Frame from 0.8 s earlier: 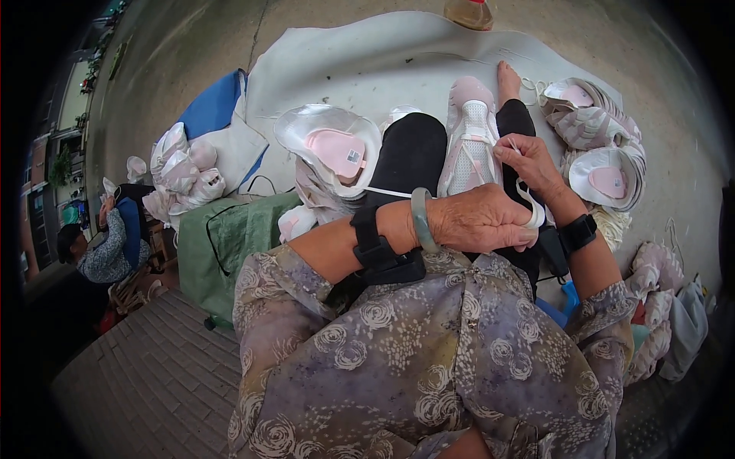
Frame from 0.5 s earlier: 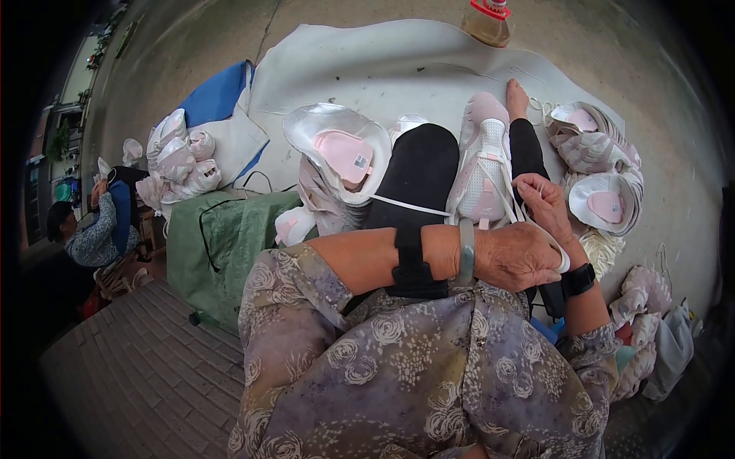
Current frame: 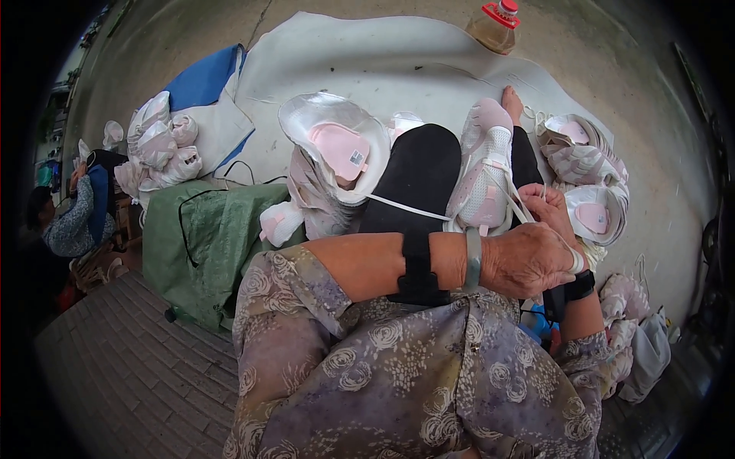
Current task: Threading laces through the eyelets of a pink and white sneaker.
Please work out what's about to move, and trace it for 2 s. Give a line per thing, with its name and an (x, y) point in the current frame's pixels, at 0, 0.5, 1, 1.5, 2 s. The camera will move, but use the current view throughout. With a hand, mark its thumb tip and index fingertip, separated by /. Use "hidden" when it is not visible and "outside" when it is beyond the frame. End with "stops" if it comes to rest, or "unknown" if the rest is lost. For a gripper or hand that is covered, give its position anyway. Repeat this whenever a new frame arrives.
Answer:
white shoelace: (510, 193) (502, 196) (475, 173) (478, 172) (473, 164)
left hand: (565, 285)/(554, 274) (530, 286)/(540, 266) (349, 156)/(340, 150) (436, 175)/(446, 158) (285, 144)/(286, 140)
right hand: (522, 195)/(515, 192) (509, 241)/(505, 237) (551, 228)/(555, 231) (523, 206)/(525, 199) (622, 253)/(624, 245)

